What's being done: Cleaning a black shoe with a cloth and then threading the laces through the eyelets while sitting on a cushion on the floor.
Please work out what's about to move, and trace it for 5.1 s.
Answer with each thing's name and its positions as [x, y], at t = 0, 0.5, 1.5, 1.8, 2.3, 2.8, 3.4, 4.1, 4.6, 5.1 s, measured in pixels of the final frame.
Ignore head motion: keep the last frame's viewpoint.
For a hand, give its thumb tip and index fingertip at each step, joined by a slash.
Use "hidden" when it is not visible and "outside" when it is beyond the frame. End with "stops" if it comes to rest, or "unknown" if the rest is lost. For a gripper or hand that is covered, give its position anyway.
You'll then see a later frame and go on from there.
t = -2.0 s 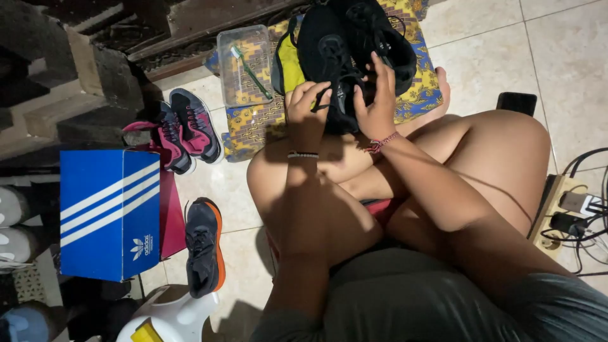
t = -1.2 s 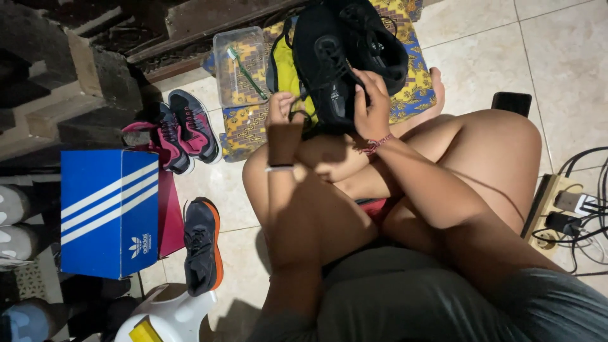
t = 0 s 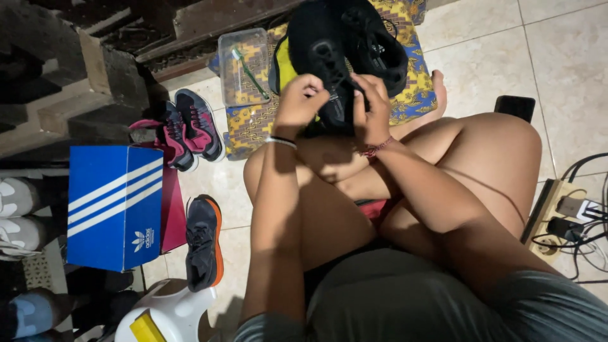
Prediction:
black sneaker: [326, 63] [325, 63] [324, 70] [323, 70] [318, 79] [321, 69] [321, 69] [324, 67] [334, 84] [332, 78]
black shoelace: [328, 76] [324, 80] [331, 79] [328, 82] [328, 81] [330, 97] [332, 87] [342, 73] [352, 82] [353, 80]
left hand: [326, 93]/[321, 90] [317, 74]/[312, 77] [328, 83]/[321, 83] [320, 84]/[322, 86] [330, 62]/[339, 51] [315, 76]/[321, 69] [337, 98]/[335, 61] [345, 84]/[353, 80] [360, 90]/[360, 95] [356, 88]/[356, 95]
right hand: [360, 89]/[352, 75] [360, 85]/[354, 71] [359, 87]/[354, 72] [358, 87]/[352, 74] [342, 119]/[332, 100] [346, 88]/[345, 98] [333, 79]/[329, 79] [348, 75]/[341, 65] [367, 81]/[366, 79] [367, 81]/[365, 77]

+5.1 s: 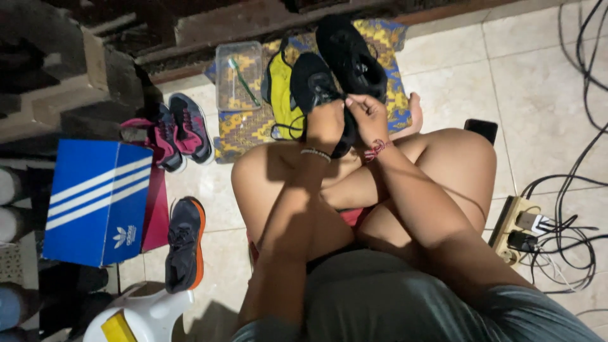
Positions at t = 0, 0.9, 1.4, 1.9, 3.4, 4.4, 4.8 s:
black shoelace: [338, 96] [329, 94] [333, 79] [323, 70] [325, 59] [326, 75] [323, 79]
left hand: [341, 104]/[340, 110] [324, 104]/[330, 99] [323, 114]/[306, 108] [324, 111]/[318, 117] [322, 63]/[327, 53] [314, 68]/[324, 64] [294, 64]/[311, 71]
right hand: [350, 98]/[349, 94] [338, 93]/[335, 89] [358, 73]/[355, 62] [356, 44]/[346, 58] [339, 32]/[323, 42] [349, 67]/[347, 62] [358, 58]/[334, 85]

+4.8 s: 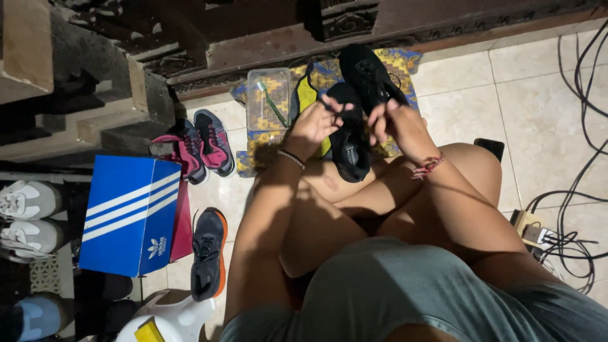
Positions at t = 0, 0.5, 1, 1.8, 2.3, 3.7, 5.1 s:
black shoelace: [353, 114] [365, 116] [354, 127] [348, 119] [352, 126] [357, 122] [348, 121]
left hand: [325, 98]/[339, 104] [349, 124]/[349, 130] [354, 122]/[355, 123] [313, 112]/[317, 137] [324, 153]/[305, 139] [361, 132]/[360, 121] [344, 113]/[350, 114]
right hand: [391, 101]/[366, 122] [379, 119]/[380, 106] [360, 125]/[351, 127] [385, 89]/[380, 98] [391, 112]/[390, 108] [362, 136]/[362, 126] [355, 130]/[351, 127]

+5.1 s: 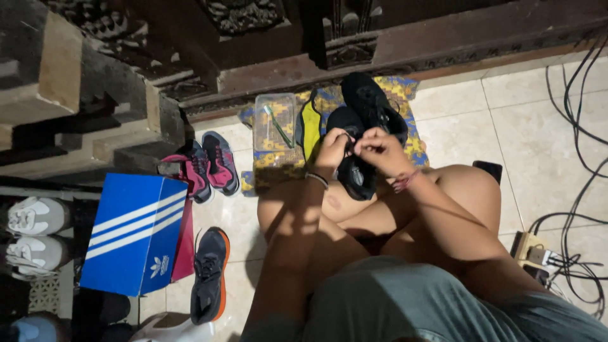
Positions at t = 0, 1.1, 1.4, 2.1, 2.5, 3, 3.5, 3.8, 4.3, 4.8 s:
black sneaker: [352, 154] [352, 154] [352, 154] [352, 152] [345, 140] [346, 131] stops
yellow and grey cloth: [310, 127] [310, 127] [310, 127] [310, 127] [316, 132] [343, 150] [368, 129] [358, 133] [368, 135] [387, 120]
black shoelace: [351, 143] [364, 148] [355, 144] [351, 149] [343, 132] hidden hidden hidden hidden hidden
left hand: [348, 137]/[353, 137] [356, 150]/[365, 150] [338, 144]/[341, 140] [331, 156]/[306, 144] [322, 162]/[320, 156] [327, 151]/[329, 144] [357, 135]/[343, 123] [352, 151]/[338, 122] [349, 153]/[353, 147] [342, 137]/[352, 148]
right hand: [358, 152]/[355, 149] [363, 146]/[364, 153] [373, 134]/[371, 135] [368, 159]/[360, 137] [356, 152]/[354, 136] [350, 164]/[349, 131] [376, 123]/[386, 113] [358, 144]/[365, 119] [374, 140]/[377, 124] [401, 119]/[394, 97]

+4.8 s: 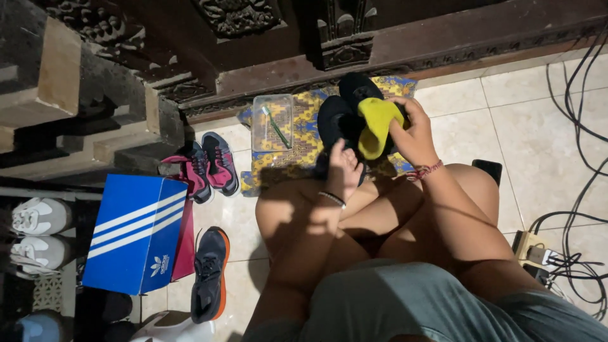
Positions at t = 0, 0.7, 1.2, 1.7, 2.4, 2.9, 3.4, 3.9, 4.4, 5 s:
black sneaker: [341, 137] [333, 136] [341, 143] [347, 135] [354, 146] [357, 147] [330, 143] [341, 147] [346, 140] [346, 152]
yellow and grey cloth: [379, 123] [356, 131] [358, 106] [370, 107] [373, 108] [370, 112] [338, 124] [343, 108] [344, 100] [343, 114]
left hand: [340, 139]/[350, 149] [334, 128]/[328, 131] [350, 136]/[346, 143] [341, 133]/[339, 143] [340, 148]/[351, 149] [346, 163]/[347, 146] [332, 117]/[323, 109] [331, 115]/[323, 121] [335, 111]/[337, 112] [326, 114]/[332, 120]
right hand: [396, 121]/[389, 100] [356, 147]/[360, 131] [350, 110]/[364, 109] [358, 109]/[371, 109] [382, 101]/[387, 96] [350, 122]/[362, 93] [335, 144]/[339, 123] [340, 105]/[337, 105] [339, 97]/[342, 96] [339, 104]/[349, 104]

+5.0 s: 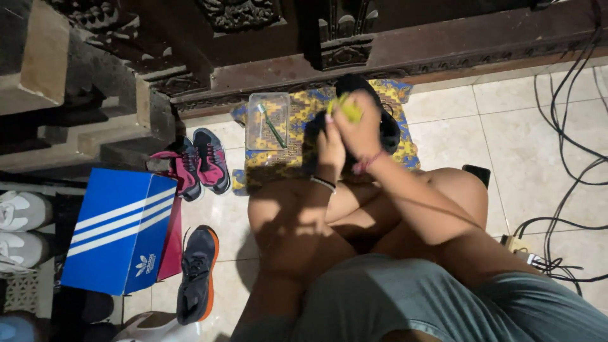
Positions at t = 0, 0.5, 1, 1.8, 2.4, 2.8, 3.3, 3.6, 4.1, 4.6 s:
black sneaker: [348, 148] [345, 146] [346, 149] [347, 152] [336, 141] [340, 146] [331, 147] [335, 146] [329, 142] [335, 140]
yellow and grey cloth: [345, 110] [349, 109] [354, 120] [360, 116] [344, 129] [362, 113] [352, 125] [339, 117] [369, 134] [376, 106]
left hand: [327, 110]/[331, 117] [330, 120]/[330, 123] [333, 129]/[332, 128] [335, 138]/[338, 138] [324, 121]/[333, 124] [312, 138]/[313, 133] [300, 127]/[311, 124] [337, 142]/[317, 139] [318, 132]/[304, 137] [330, 130]/[307, 136]
right hand: [339, 101]/[349, 102] [341, 109]/[348, 112] [352, 108]/[358, 112] [351, 110]/[360, 114] [335, 125]/[344, 125] [357, 107]/[366, 108] [351, 142]/[365, 123] [351, 131]/[350, 127] [398, 95]/[397, 109] [367, 121]/[361, 117]

